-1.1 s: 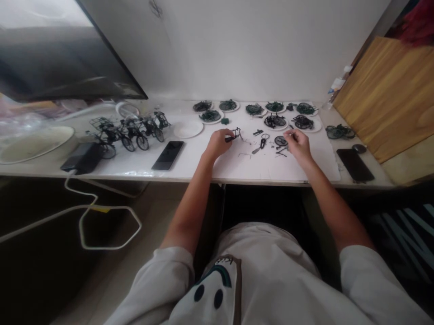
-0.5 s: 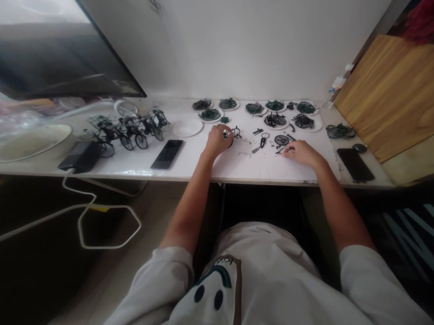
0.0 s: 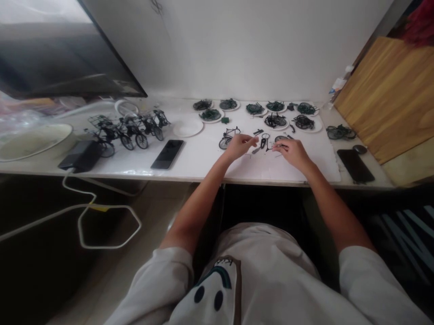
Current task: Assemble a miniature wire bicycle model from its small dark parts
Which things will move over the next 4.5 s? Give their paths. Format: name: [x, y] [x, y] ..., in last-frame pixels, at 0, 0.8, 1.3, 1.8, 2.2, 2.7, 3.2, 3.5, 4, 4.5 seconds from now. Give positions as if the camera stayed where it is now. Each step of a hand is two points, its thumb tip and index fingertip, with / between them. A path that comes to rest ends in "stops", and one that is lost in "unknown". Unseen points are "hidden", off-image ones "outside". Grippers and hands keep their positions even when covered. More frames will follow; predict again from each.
small thin screwdriver: [283, 147] [280, 148] [289, 142] [287, 142] [281, 139] stops
small dark wire bicycle part: [273, 150] [262, 151] [255, 145] [252, 142] [252, 142] [253, 142] [254, 142] [260, 143] [269, 145] [269, 145]
left hand: [258, 137]/[256, 146] [267, 152]/[267, 155] [258, 141]/[257, 145] [255, 134]/[252, 139] [255, 135]/[252, 140] [256, 136]/[254, 141] [257, 139]/[255, 143] [263, 142]/[261, 145] [272, 145]/[269, 149] [273, 145]/[268, 151]
right hand: [272, 147]/[271, 148] [269, 145]/[269, 145] [282, 142]/[282, 141] [280, 143]/[280, 142] [275, 142]/[275, 142] [274, 143]/[275, 143] [272, 139]/[273, 138] [269, 137]/[271, 140] stops

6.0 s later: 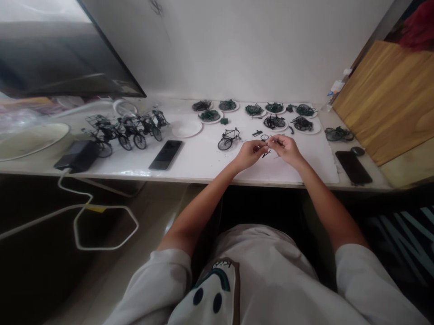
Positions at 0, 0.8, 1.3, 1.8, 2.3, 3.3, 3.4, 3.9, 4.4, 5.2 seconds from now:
left hand: [270, 147]/[267, 151] [262, 143]/[260, 143] [261, 145]/[262, 145] [261, 146]/[263, 145] stops

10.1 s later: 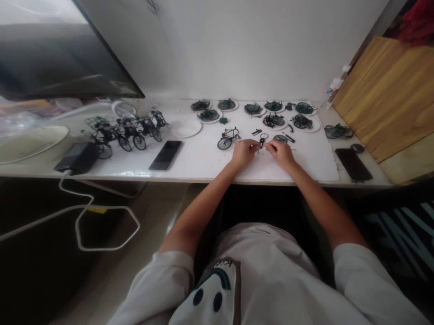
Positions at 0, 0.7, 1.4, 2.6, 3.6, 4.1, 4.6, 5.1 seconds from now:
small thin screwdriver: [274, 149] [274, 148] [273, 149] [277, 151] [277, 143] stops
left hand: [257, 146]/[261, 146] [257, 147]/[260, 146] [257, 142]/[257, 143] [257, 136]/[254, 139] [270, 147]/[267, 146] [271, 147]/[268, 147] [269, 149]/[263, 153] [263, 155]/[268, 149]
right hand: [264, 144]/[268, 151] [263, 145]/[267, 148] [262, 148]/[262, 147] [265, 153]/[262, 153] [269, 139]/[271, 143] stops

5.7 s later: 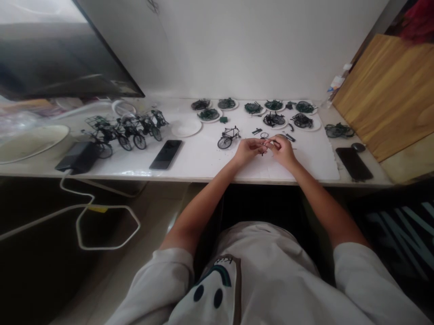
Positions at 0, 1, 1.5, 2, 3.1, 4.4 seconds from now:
left hand: [269, 150]/[267, 143] [264, 142]/[262, 142] [265, 144]/[262, 143] [264, 142]/[261, 142] [264, 145]/[263, 143] [266, 146]/[263, 145]

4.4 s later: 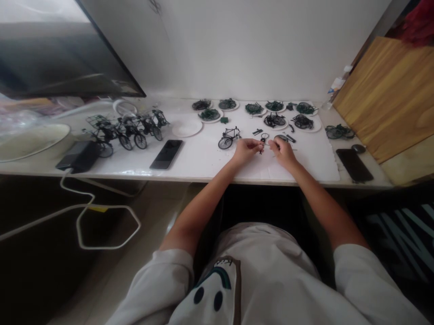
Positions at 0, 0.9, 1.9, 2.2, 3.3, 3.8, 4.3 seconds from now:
partly assembled miniature bicycle: [229, 137] [229, 137] [232, 136] [232, 134] [249, 134] [250, 139] [252, 141]
small dark wire bicycle part: [262, 147] [261, 146] [268, 143] [268, 142] [269, 141] [267, 142] [262, 149]
left hand: [266, 147]/[264, 145] [264, 143]/[259, 141] [236, 144]/[230, 133] [231, 141]/[231, 135] [247, 135]/[243, 137] [248, 139]/[246, 141] [251, 141]/[248, 141]
right hand: [269, 141]/[274, 149] [261, 150]/[262, 150] [267, 144]/[267, 145] [266, 143]/[268, 144] [269, 141]/[269, 143] [266, 143]/[268, 145] [262, 147]/[263, 148]

